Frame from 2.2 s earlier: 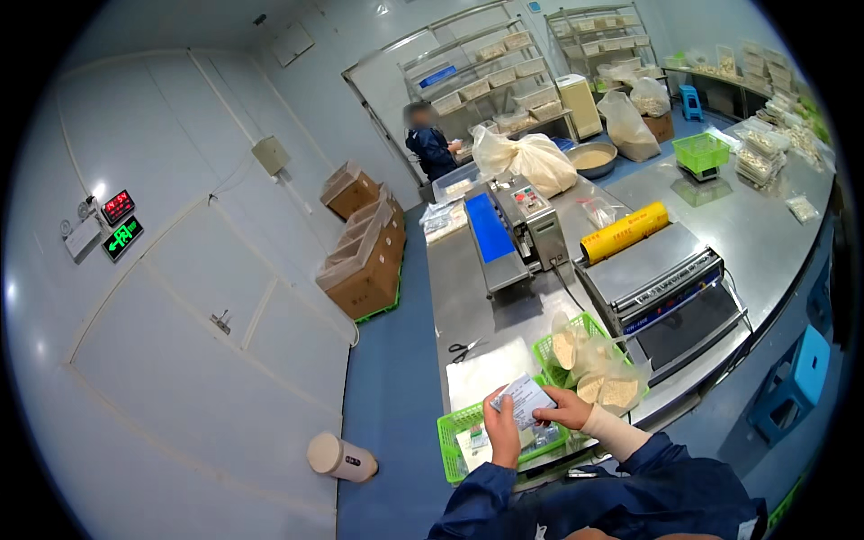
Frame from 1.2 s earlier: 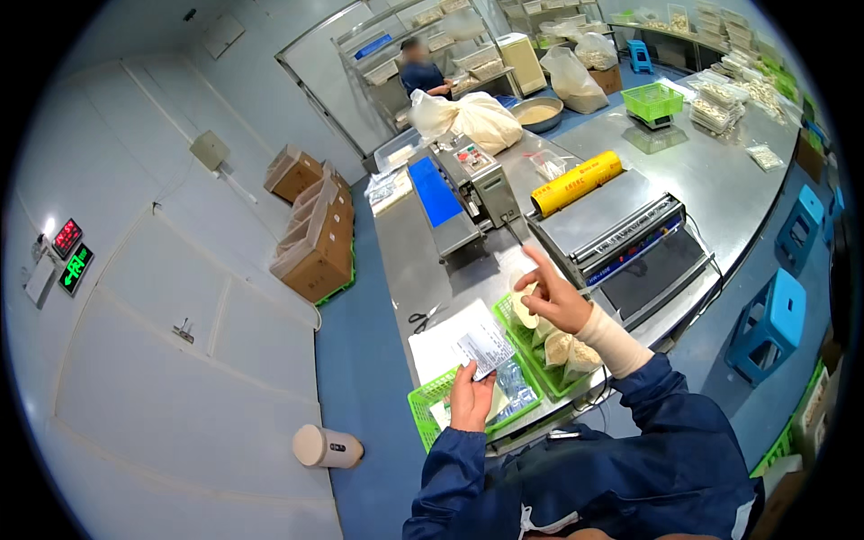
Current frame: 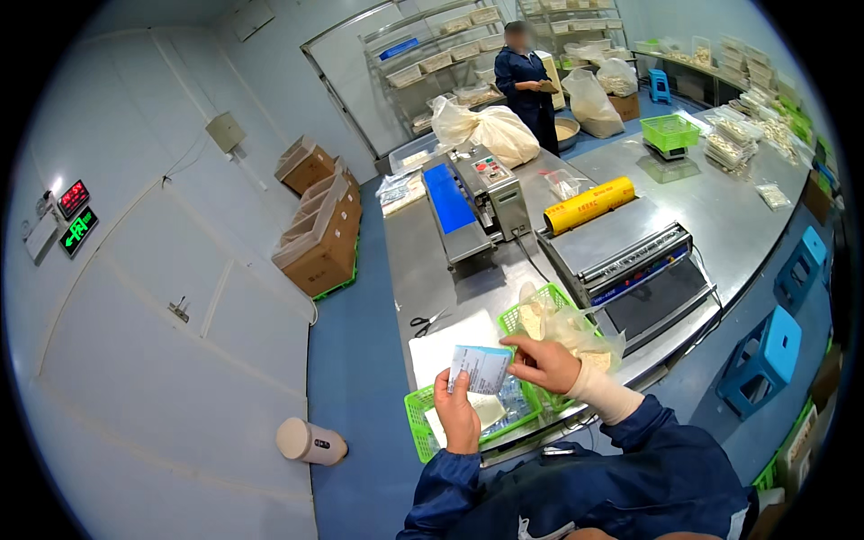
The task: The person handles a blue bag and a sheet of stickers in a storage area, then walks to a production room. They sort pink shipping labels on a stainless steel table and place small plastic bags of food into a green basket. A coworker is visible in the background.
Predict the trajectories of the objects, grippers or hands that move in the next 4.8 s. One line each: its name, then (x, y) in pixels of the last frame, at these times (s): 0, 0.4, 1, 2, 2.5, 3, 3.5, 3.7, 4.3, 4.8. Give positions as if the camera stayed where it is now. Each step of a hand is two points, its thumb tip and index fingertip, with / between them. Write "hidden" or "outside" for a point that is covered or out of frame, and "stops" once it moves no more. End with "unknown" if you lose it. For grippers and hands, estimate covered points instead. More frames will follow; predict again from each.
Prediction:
stack of white and blue printed labels: (481, 369) (502, 369) (474, 382) (523, 375) (535, 366) stops
left hand: (463, 374)/(458, 369) (486, 373)/(478, 363) (455, 387)/(459, 387) (510, 379)/(502, 369) (538, 366)/(530, 357) (542, 371)/(533, 362) (552, 384)/(546, 369) (547, 370)/(548, 366) (548, 383)/(545, 371) (556, 385)/(552, 369)
right hand: (513, 371)/(506, 348) (517, 372)/(515, 357) (544, 369)/(537, 353) (562, 421)/(557, 419) (570, 421)/(566, 419) (574, 415)/(570, 414) (594, 402)/(592, 403) (587, 387)/(585, 385) (605, 379)/(603, 363) (590, 382)/(588, 374)

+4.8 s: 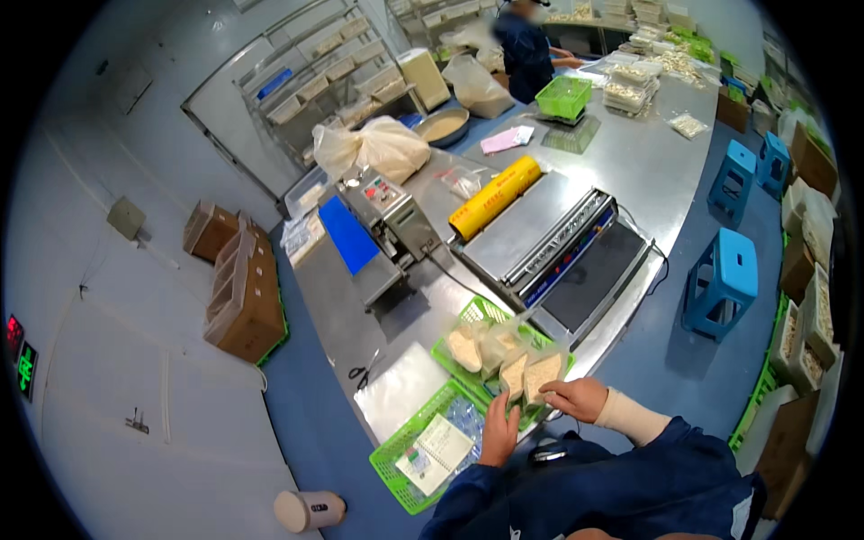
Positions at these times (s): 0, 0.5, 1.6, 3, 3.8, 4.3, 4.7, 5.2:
left hand: (515, 409)/(506, 393) (514, 412)/(502, 395) (516, 442)/(510, 427) (529, 453)/(527, 440) (523, 441)/(508, 422) (536, 429)/(525, 407) (533, 429)/(521, 409) (509, 406)/(486, 381)
right hand: (550, 401)/(546, 392) (541, 407)/(537, 396) (536, 428)/(529, 419) (557, 423)/(554, 417) (570, 394)/(568, 375) (580, 394)/(576, 382) (577, 394)/(572, 385) (573, 399)/(570, 391)

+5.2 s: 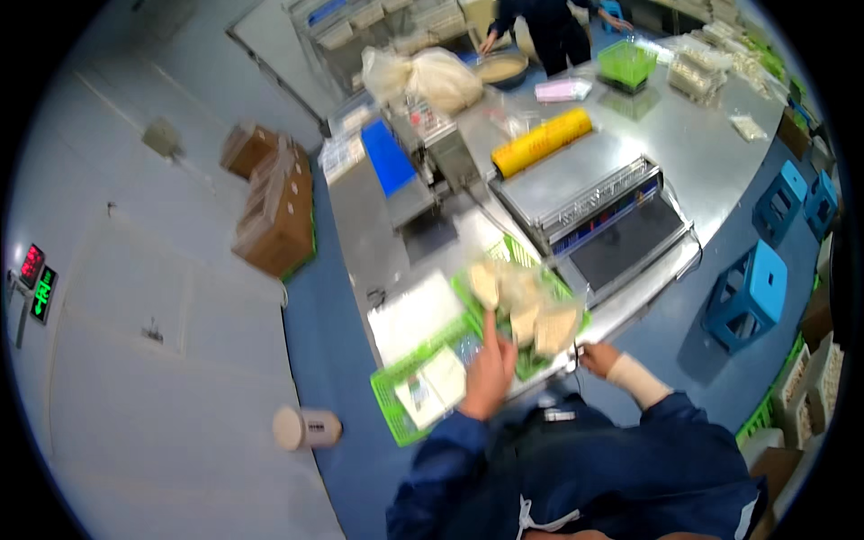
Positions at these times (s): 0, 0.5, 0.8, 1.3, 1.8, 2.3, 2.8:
left hand: (512, 350)/(494, 319) (544, 456)/(547, 438) (522, 456)/(523, 444) (619, 403)/(617, 392) (646, 362)/(640, 354) (675, 279)/(672, 274) (680, 254)/(675, 251)
right hand: (578, 360)/(578, 352) (611, 419)/(610, 410) (633, 442)/(632, 433) (704, 436)/(703, 429) (729, 373)/(727, 368) (740, 300)/(738, 295) (733, 253)/(730, 251)

